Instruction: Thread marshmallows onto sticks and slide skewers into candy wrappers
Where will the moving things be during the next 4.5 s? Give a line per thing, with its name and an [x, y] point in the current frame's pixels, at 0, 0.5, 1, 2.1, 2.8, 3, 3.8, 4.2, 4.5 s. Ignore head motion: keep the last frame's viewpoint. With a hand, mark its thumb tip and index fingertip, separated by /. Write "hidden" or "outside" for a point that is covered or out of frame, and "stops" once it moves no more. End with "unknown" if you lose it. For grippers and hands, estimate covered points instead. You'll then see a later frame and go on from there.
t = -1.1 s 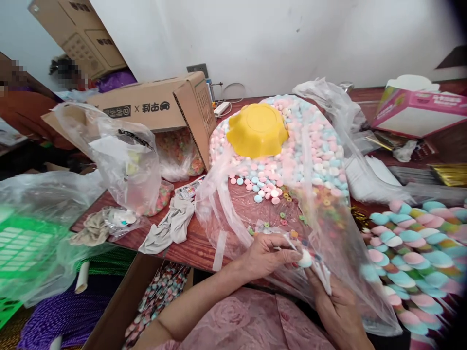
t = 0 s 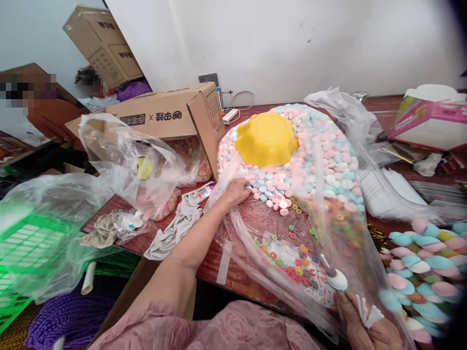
bunch of white sticks: [369, 312] [363, 323] [309, 290] [315, 301] [323, 303] [343, 296] [353, 321] [332, 318] [338, 318]
white stick with white marshmallow: [336, 280] [332, 283] [304, 271] [299, 275] [310, 283] [324, 278] [334, 292] [322, 293] [327, 294]
blue marshmallow: hidden [267, 222] [285, 250] hidden [311, 273] [316, 262] [321, 272] [307, 275] [312, 275]
left hand: [248, 191]/[250, 192] [271, 230]/[271, 219] [291, 260]/[293, 246] [289, 265]/[306, 259] [308, 278]/[314, 270] [311, 258]/[319, 251] [287, 225]/[290, 231] [291, 225]/[288, 233] [296, 235]/[294, 238]
right hand: [338, 304]/[332, 295] [334, 308]/[323, 288] [333, 311]/[306, 275] [307, 299]/[289, 289] [312, 299]/[294, 288] [328, 296]/[317, 301] [346, 317]/[328, 309] [344, 325]/[318, 300] [345, 323]/[320, 300]

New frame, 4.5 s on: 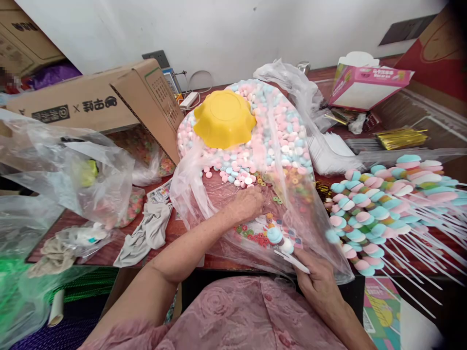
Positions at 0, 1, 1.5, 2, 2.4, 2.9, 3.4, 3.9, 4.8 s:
bunch of white sticks: [294, 262] [279, 254] [283, 250] [309, 241] [313, 249] [300, 254] [293, 254] [296, 256] [286, 242]
white stick with white marshmallow: [286, 246] [274, 241] [275, 240] [294, 232] [295, 236] [289, 240] [285, 240] [288, 240] [278, 231]
blue marshmallow: [274, 235] [264, 230] [266, 231] [287, 222] [289, 226] [280, 231] [277, 231] [278, 231] [267, 220]
green gummy ring: hidden [256, 223] [258, 227] [283, 217] [284, 221] [274, 226] [270, 226] [272, 226] [260, 216]
left hand: [260, 206]/[260, 208] [254, 236]/[264, 234] [260, 229]/[265, 230] [255, 195]/[255, 192] [251, 197]/[252, 199] [232, 200]/[241, 198] [240, 209]/[244, 211] [241, 208]/[244, 212] [245, 207]/[246, 201]
right hand: [299, 264]/[281, 252] [291, 262]/[271, 251] [284, 254]/[267, 241] [293, 244]/[295, 258] [298, 248]/[301, 265] [299, 251]/[285, 244] [295, 251]/[280, 240] [297, 251]/[282, 241] [292, 248]/[275, 238]

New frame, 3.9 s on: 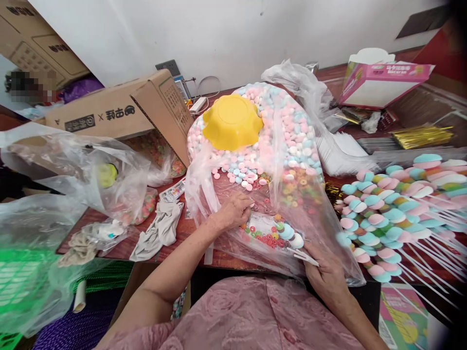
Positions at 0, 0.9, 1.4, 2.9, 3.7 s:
bunch of white sticks: [304, 257] [294, 243] [277, 247] [279, 243] [266, 249]
white stick with white marshmallow: [296, 241] [286, 231] [278, 234] [278, 229] [272, 234]
blue marshmallow: [286, 231] [275, 220] [267, 225] [268, 218] [262, 223]
green gummy ring: [279, 227] [267, 216] [260, 221] [263, 213] [257, 218]
left hand: [249, 208]/[251, 212] [252, 206]/[253, 201] [250, 219]/[251, 209] [243, 213]/[246, 199] [245, 200]/[258, 216]
right hand: [305, 252]/[290, 242] [300, 249]/[282, 239] [299, 257]/[280, 243] [294, 254]/[276, 242] [287, 254]/[269, 242]

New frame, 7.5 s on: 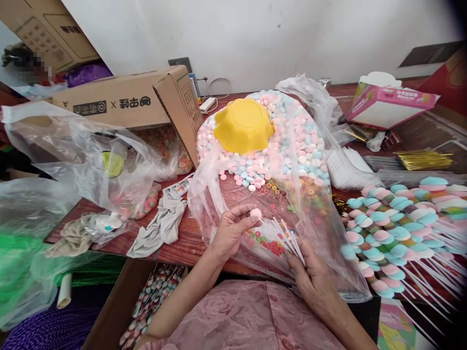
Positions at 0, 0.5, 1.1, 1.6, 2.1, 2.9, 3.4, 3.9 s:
bunch of white sticks: [292, 244] [283, 249] [291, 248] [282, 250] [288, 246] [288, 253] [288, 247] [291, 245]
pink marshmallow: [255, 215] [249, 216] [250, 218] [252, 220] [258, 219] [259, 221] [262, 218] [280, 242]
left hand: [259, 219]/[256, 208] [253, 221]/[246, 211] [254, 225]/[247, 213] [254, 225]/[255, 220] [259, 225]/[262, 219] [261, 226]/[260, 219] [267, 226]/[263, 215] [279, 255]/[286, 242]
right hand: [288, 252]/[286, 253] [280, 257]/[280, 259] [284, 257]/[282, 257] [278, 261]/[268, 248] [279, 254]/[269, 250] [278, 259]/[274, 269] [280, 255]/[272, 250] [282, 256]/[276, 263]

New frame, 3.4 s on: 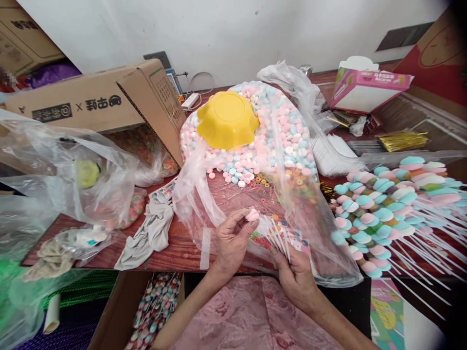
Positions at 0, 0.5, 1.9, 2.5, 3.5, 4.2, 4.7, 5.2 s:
bunch of white sticks: [280, 241] [283, 238] [317, 239] [316, 240] [318, 241] [318, 243] [301, 245] [286, 244]
pink marshmallow: [252, 215] [271, 238] [304, 238] [302, 238] [303, 239] [303, 241] [288, 242] [277, 237]
left hand: [257, 223]/[252, 212] [271, 250]/[277, 236] [232, 225]/[239, 224] [243, 230]/[243, 236] [260, 212]/[263, 216] [273, 236]/[271, 239] [262, 228]/[253, 219] [253, 227]/[259, 225]
right hand: [273, 250]/[264, 246] [274, 251]/[270, 258] [305, 250]/[308, 262] [304, 251]/[304, 261] [305, 253]/[307, 264] [307, 253]/[307, 262] [301, 257]/[292, 256] [291, 254]/[280, 250]

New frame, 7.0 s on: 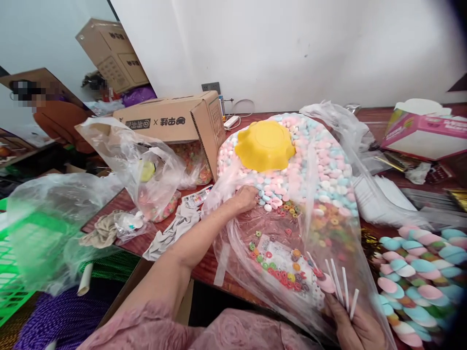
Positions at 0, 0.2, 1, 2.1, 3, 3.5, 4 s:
bunch of white sticks: [341, 288] [344, 288] [335, 288] [313, 293] [300, 277] [299, 271] [302, 275]
pink marshmallow: [326, 283] [327, 282] [322, 282] [300, 283] [290, 273] [289, 268] [292, 273]
red gummy ring: [319, 274] [319, 274] [314, 274] [292, 273] [282, 262] [281, 258] hidden
pink marshmallow: hidden hidden [258, 221] [271, 247] [271, 246] [272, 239] [289, 255]
left hand: [256, 200]/[256, 203] [255, 202]/[255, 204] [267, 228]/[265, 220] [277, 257]/[270, 235] [271, 253]/[278, 248] [275, 245]/[274, 230] [287, 261]/[296, 253]
right hand: [326, 299]/[322, 291] [327, 299]/[320, 297] [325, 298]/[317, 291] [313, 303]/[299, 291] [297, 291]/[285, 281] [291, 282]/[278, 276] [293, 286]/[284, 270]

